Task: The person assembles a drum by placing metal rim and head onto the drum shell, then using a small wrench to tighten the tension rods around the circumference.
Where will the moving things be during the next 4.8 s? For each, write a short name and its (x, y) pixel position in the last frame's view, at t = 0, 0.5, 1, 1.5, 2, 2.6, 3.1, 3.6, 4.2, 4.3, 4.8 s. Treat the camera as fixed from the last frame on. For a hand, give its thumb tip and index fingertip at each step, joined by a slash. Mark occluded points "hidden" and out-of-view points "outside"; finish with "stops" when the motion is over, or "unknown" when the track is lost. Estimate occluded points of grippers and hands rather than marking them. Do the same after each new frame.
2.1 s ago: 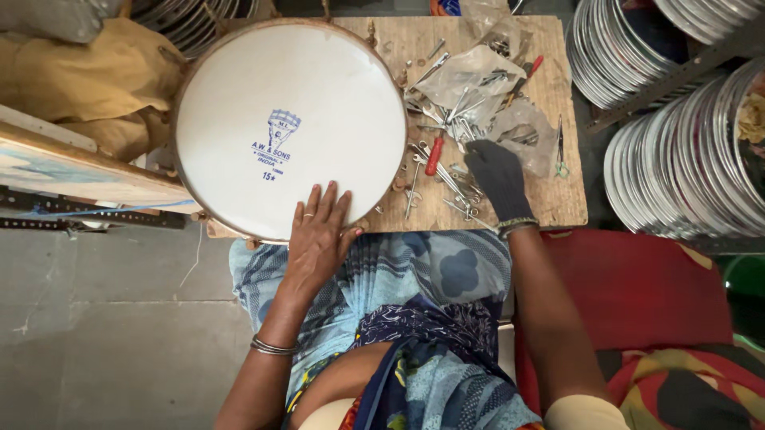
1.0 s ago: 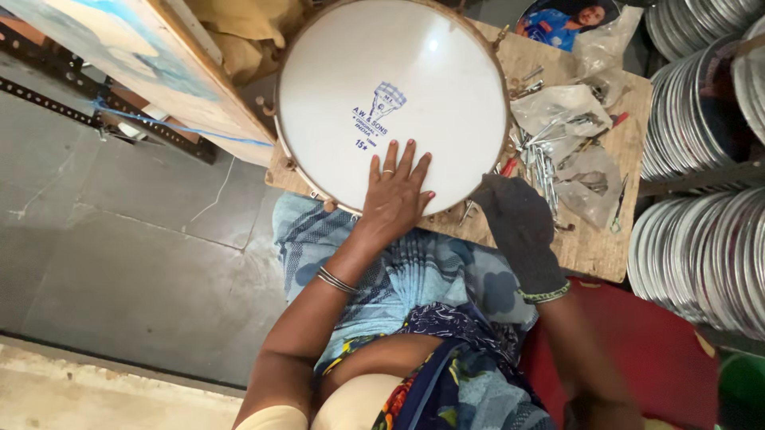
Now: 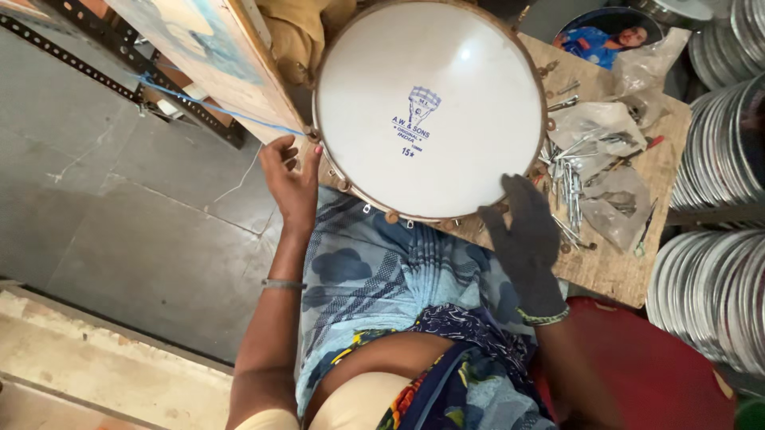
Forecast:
drum with white head: (430, 110) (426, 107) (427, 106) (447, 102) (444, 106) (445, 105) (443, 106) (445, 105) stops
red-handled screwdriver: (528, 179) (528, 179) (528, 179) (528, 179) (528, 179) (528, 179) (528, 179) (532, 170) (543, 149) stops
long ring spanner: hidden hidden hidden (544, 212) (544, 212) (544, 212) (549, 201) (569, 203) stops
medium open-end spanner: hidden hidden hidden hidden hidden hidden hidden (544, 191) (544, 191) (544, 191) (526, 185)
thin steel spanner: (483, 210) (483, 210) (483, 210) (483, 210) (483, 210) (483, 210) (483, 210) (483, 210) (483, 210) (483, 210) (509, 216)
flat steel spanner: hidden hidden hidden hidden hidden hidden hidden (611, 181) (617, 182) (627, 175) (627, 175)
left hand: (319, 148)/(290, 139) (307, 130)/(297, 129) (327, 157)/(313, 140) (428, 199)/(427, 183) (424, 197)/(426, 190) stops
right hand: (482, 208)/(509, 178) (467, 212)/(476, 190) (618, 191)/(634, 172) (619, 247)/(614, 241) (605, 239)/(598, 234) (586, 232)/(589, 224) (545, 219)/(557, 214) (601, 202)/(603, 197) (602, 210)/(606, 203) (568, 210)/(573, 203) (509, 197)/(513, 198)

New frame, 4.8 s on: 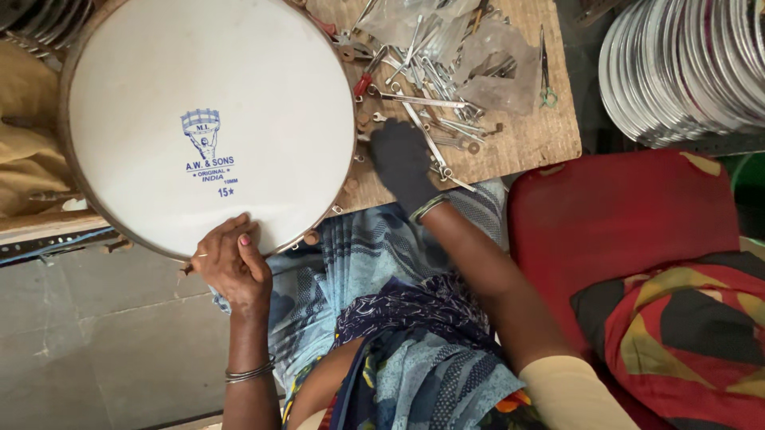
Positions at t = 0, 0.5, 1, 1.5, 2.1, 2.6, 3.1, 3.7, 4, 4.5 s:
drum with white head: (209, 128) (210, 131) (216, 127) (212, 127) (210, 130) (207, 136) (202, 141) (207, 140) (225, 134) (230, 147)
thin steel spanner: (405, 149) (434, 142) hidden hidden hidden hidden hidden hidden hidden hidden
left hand: (242, 232)/(252, 225) (242, 235)/(251, 225) (243, 235)/(253, 226) (243, 235)/(256, 228) (250, 236)/(257, 229) (246, 239)/(254, 232) (245, 241)/(252, 234) (250, 241)/(254, 231) (265, 239)/(265, 233) (275, 235)/(271, 225)
right hand: (374, 148)/(380, 145) (448, 112)/(455, 111) (446, 116)/(447, 103) (418, 119)/(417, 112) (406, 102)/(405, 87) (397, 105)/(400, 104) (417, 89)/(409, 76) (388, 112)/(381, 106) (399, 113)/(402, 102) (403, 118)/(408, 115)

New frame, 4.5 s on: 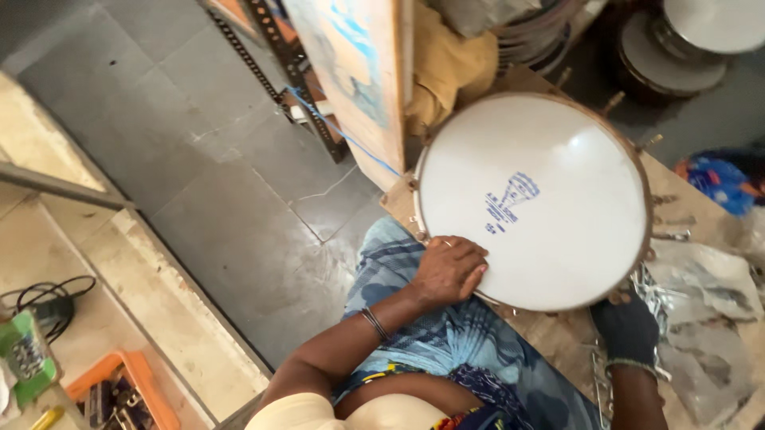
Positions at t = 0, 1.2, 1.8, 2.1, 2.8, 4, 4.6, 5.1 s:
drum with white head: (533, 202) (538, 206) (544, 210) (548, 206) (576, 222) (574, 190) (573, 193) (559, 193)
small open-end wrench: hidden hidden hidden hidden hidden (561, 356) (608, 345) (618, 331)
left hand: (480, 267)/(482, 258) (497, 263)/(496, 253) (500, 268)/(500, 258) (510, 268)/(508, 259) (516, 274)/(517, 264) (567, 346)/(550, 339) (566, 313)/(557, 302) (500, 304)/(521, 261)
right hand: (597, 297)/(597, 297) (536, 252)/(537, 245) (470, 196)/(474, 189) (434, 174)/(441, 168) (525, 185)/(526, 180) (570, 372)/(561, 357) (625, 373)/(618, 353) (639, 348)/(625, 334)

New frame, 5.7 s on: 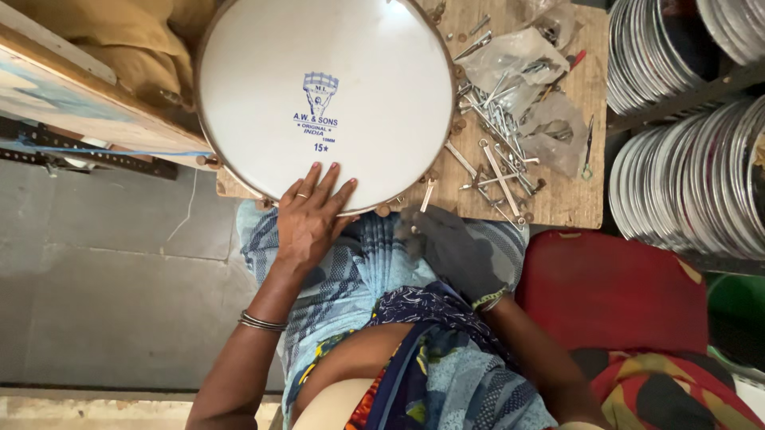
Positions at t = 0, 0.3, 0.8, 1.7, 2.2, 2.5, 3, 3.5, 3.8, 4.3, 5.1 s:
drum with white head: (325, 99) (324, 97) (325, 97) (324, 89) (325, 91) (323, 92) (326, 93) (334, 98) (340, 102) (334, 94) (329, 96)
small open-end wrench: (424, 203) (450, 204) hidden hidden (479, 77) (465, 73) (489, 78) (496, 123) (492, 138) (483, 131) (492, 160)
left hand: (355, 219)/(353, 180) (354, 219)/(352, 180) (354, 219)/(352, 181) (321, 208)/(307, 163) (431, 184)/(423, 136) (429, 177)/(425, 137) (427, 185)/(430, 143) (400, 222)/(415, 180) (411, 242)/(400, 182) (439, 193)/(437, 141) (439, 199)/(434, 145)
right hand: (418, 240)/(412, 219) (453, 215)/(439, 216) (493, 155)/(476, 158) (521, 145)/(523, 166) (491, 86)/(481, 94) (477, 83)/(467, 99) (501, 105)/(495, 85) (514, 146)/(496, 129) (520, 150)/(499, 136) (522, 141)/(491, 133) (498, 152)/(488, 147)

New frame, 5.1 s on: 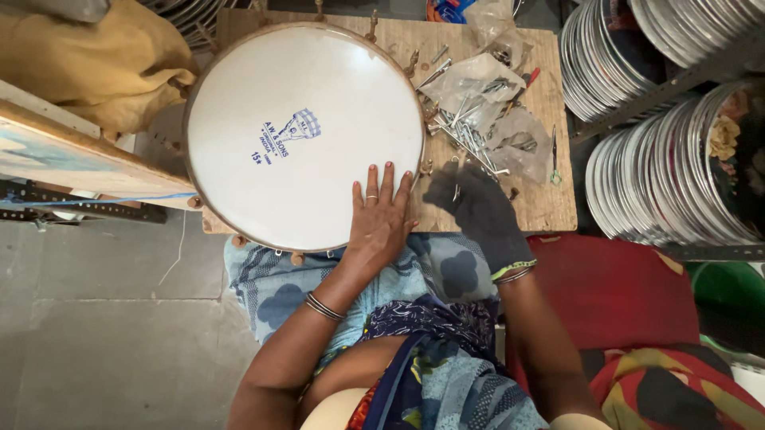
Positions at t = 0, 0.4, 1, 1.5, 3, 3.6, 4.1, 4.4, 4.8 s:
small open-end wrench: (459, 182) (466, 170) (461, 153) (449, 155) (444, 167) (440, 182) (439, 169) (429, 187) (445, 198)
left hand: (416, 222)/(406, 172) (416, 222)/(407, 172) (417, 222)/(406, 174) (415, 223)/(407, 173) (414, 222)/(404, 173) (413, 222)/(404, 171) (413, 222)/(405, 173) (386, 218)/(408, 172) (371, 217)/(401, 185)
right hand: (464, 174)/(454, 171) (460, 170)/(461, 152) (464, 142)/(481, 129) (464, 137)/(465, 138) (460, 171)/(443, 169) (446, 195)/(434, 194) (449, 171)/(435, 185) (424, 186)/(416, 195) (452, 204)/(440, 213)

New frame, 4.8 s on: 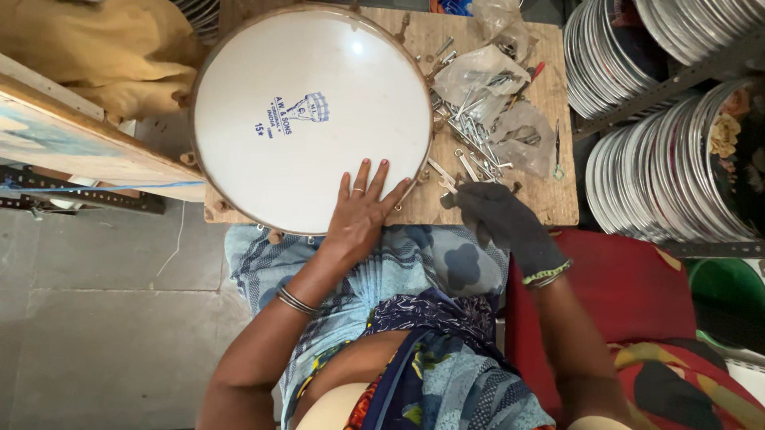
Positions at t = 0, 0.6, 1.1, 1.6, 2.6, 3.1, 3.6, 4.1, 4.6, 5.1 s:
drum with white head: (312, 119) (313, 120) (309, 117) (312, 113) (323, 104) (356, 86) stops
small open-end wrench: (452, 189) (439, 183) (397, 218) (405, 213) (405, 214) (410, 200) (410, 196) (396, 197) (413, 199) (395, 192)
left hand: (375, 208)/(406, 176) (368, 213)/(407, 183) (337, 214)/(385, 198) (359, 225)/(374, 182) (369, 207)/(393, 180) (383, 199)/(403, 173) stops
right hand: (458, 195)/(446, 205) (449, 198)/(428, 194) (397, 225)/(391, 241) (417, 217)/(410, 221) (401, 216)/(398, 228) (412, 207)/(402, 214) (418, 196)/(409, 207) (389, 202)/(389, 214) (418, 206)/(407, 208) (392, 197)/(391, 211)

